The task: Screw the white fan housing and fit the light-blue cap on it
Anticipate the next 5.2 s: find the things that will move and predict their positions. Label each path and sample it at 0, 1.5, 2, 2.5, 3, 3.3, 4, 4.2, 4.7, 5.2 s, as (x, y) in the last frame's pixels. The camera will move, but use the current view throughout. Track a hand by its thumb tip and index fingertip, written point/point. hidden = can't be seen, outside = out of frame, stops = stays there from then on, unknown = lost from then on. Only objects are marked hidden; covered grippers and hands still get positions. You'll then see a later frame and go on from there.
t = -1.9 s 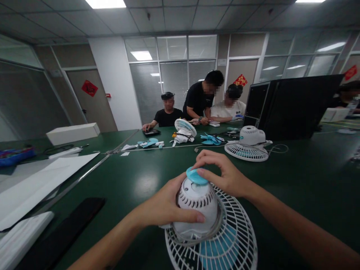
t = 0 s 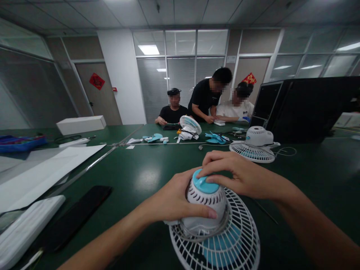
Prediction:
left hand: (221, 219)/(218, 179) (208, 185)/(213, 170) (208, 186)/(206, 168) (207, 181)/(210, 166) (199, 179)/(214, 166) (201, 176)/(207, 166) (194, 172)/(204, 176) (193, 172)/(207, 171) (198, 180)/(209, 177) (210, 187)/(206, 184)
right hand: (204, 179)/(197, 182) (207, 225)/(205, 167) (208, 224)/(204, 168) (208, 223)/(203, 169) (208, 226)/(203, 169) (208, 222)/(203, 169) (207, 223)/(203, 170) (208, 222)/(203, 169) (206, 224)/(202, 170) (207, 225)/(203, 170)

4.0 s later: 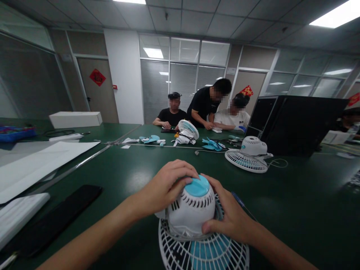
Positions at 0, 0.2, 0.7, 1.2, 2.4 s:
left hand: (191, 178)/(200, 182) (191, 177)/(204, 178) (194, 186)/(205, 183) (207, 194)/(202, 190) (198, 180)/(202, 171)

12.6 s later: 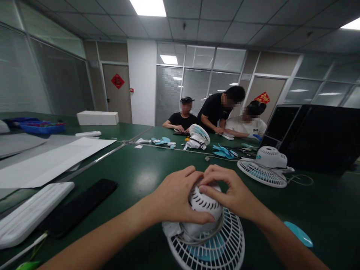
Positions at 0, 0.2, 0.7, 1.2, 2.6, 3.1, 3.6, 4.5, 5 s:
purple-handled screwdriver: (262, 228) (262, 228) (262, 228) (260, 225) (219, 169) (217, 185) (222, 170) (217, 168) (217, 165)
left hand: (214, 221)/(205, 189) (213, 220)/(204, 190) (209, 192)/(211, 180) (197, 192)/(203, 180) (202, 189)/(207, 183) (202, 186)/(208, 185) (200, 191)/(207, 183) stops
right hand: (199, 187)/(199, 192) (200, 190)/(201, 196) (230, 178)/(230, 184) (246, 211)/(247, 210) (219, 166)/(230, 144) (213, 187)/(225, 171) (221, 170)/(235, 149) (214, 166)/(223, 143) (210, 161)/(219, 141)

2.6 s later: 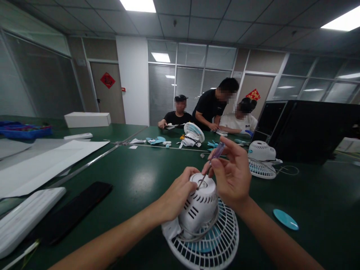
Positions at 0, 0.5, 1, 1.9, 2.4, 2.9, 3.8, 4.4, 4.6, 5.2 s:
purple-handled screwdriver: (211, 164) (208, 179) (213, 165) (209, 163) stops
left hand: (197, 184)/(202, 179) (196, 182)/(202, 180) (195, 187)/(201, 179) (196, 187)/(201, 178) (196, 186)/(202, 177) (197, 183)/(203, 177) (206, 184)/(220, 182) stops
right hand: (211, 161)/(220, 139) (206, 181)/(214, 165) (213, 165)/(225, 144) (207, 162)/(214, 138) (203, 157)/(210, 137) (204, 157)/(207, 140) (207, 152)/(209, 141) (213, 151)/(202, 143) (207, 156)/(209, 143) (204, 156)/(210, 142)

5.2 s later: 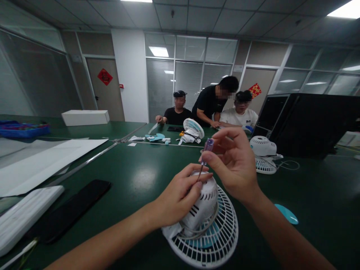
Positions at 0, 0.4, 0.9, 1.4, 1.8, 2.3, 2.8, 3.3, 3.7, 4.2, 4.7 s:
white desk fan: (201, 219) (202, 220) (202, 220) (201, 220) (202, 219) (202, 216) (202, 216) (203, 210) (203, 211) (203, 210) (202, 208)
light-blue round cap: (287, 214) (287, 214) (287, 214) (287, 214) (287, 214) (287, 214) (287, 214) (287, 214) (285, 215) (259, 175) (219, 165)
purple-handled screwdriver: (204, 159) (196, 161) (203, 162) (206, 162) (210, 158) (238, 149) (245, 205) (249, 204) stops
left hand: (205, 182)/(221, 178) (204, 182)/(222, 178) (205, 184)/(223, 182) (205, 184)/(223, 181) (202, 186)/(211, 165) (196, 185)/(209, 168) (196, 188)/(212, 175) (196, 188)/(214, 176) (195, 188)/(213, 177) (196, 188)/(213, 174) (195, 187)/(202, 164)
right hand: (202, 152)/(208, 137) (202, 155)/(201, 133) (200, 158)/(194, 139) (199, 159)/(205, 138) (200, 156)/(209, 138) (226, 133)/(229, 124) (230, 189)/(231, 186) (271, 199)/(270, 194) (274, 205)/(267, 200) (254, 180)/(249, 174) (212, 189)/(204, 172)

